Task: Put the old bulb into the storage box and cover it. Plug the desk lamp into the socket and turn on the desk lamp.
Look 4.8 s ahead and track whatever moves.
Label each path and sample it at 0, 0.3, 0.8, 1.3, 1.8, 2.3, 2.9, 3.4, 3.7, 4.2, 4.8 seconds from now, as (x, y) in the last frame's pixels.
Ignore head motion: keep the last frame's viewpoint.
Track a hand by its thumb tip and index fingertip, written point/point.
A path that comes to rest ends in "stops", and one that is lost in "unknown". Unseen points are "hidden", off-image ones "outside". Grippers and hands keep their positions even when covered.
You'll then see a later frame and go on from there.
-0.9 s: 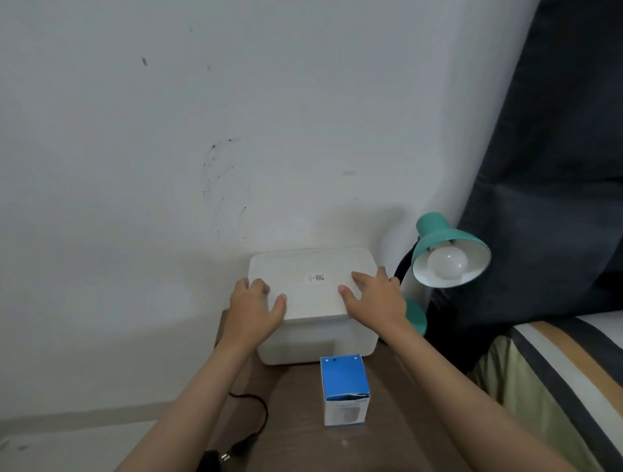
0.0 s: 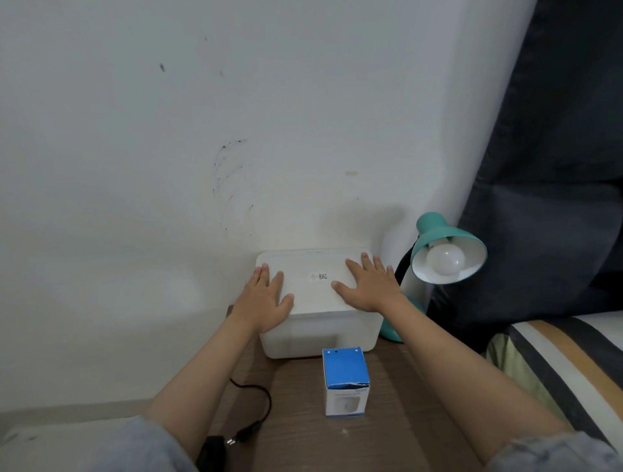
black lamp plug with cord: (246, 432) (246, 432) (246, 432) (247, 434) (247, 442) (232, 444) (195, 458) stops
left hand: (290, 291)/(278, 267) (290, 289)/(275, 273) (235, 456)/(219, 416) outside outside outside outside outside outside outside outside/(362, 453)
right hand: (334, 282)/(348, 257) (336, 279)/(351, 271) (264, 411)/(260, 392) (259, 436)/(252, 423) (258, 437)/(254, 432) (245, 430)/(239, 423) (194, 458)/(195, 445) (192, 464)/(195, 453) (193, 461)/(199, 458) (201, 460)/(208, 448) (393, 424)/(391, 421)

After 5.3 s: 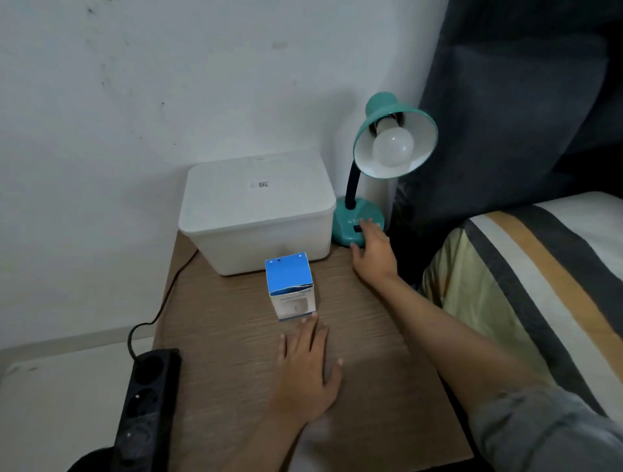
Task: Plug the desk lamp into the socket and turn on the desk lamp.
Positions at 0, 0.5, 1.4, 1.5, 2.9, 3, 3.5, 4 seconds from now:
left hand: (340, 356)/(327, 319) (340, 357)/(329, 321) (366, 315)/(355, 285) (366, 309)/(351, 277) stops

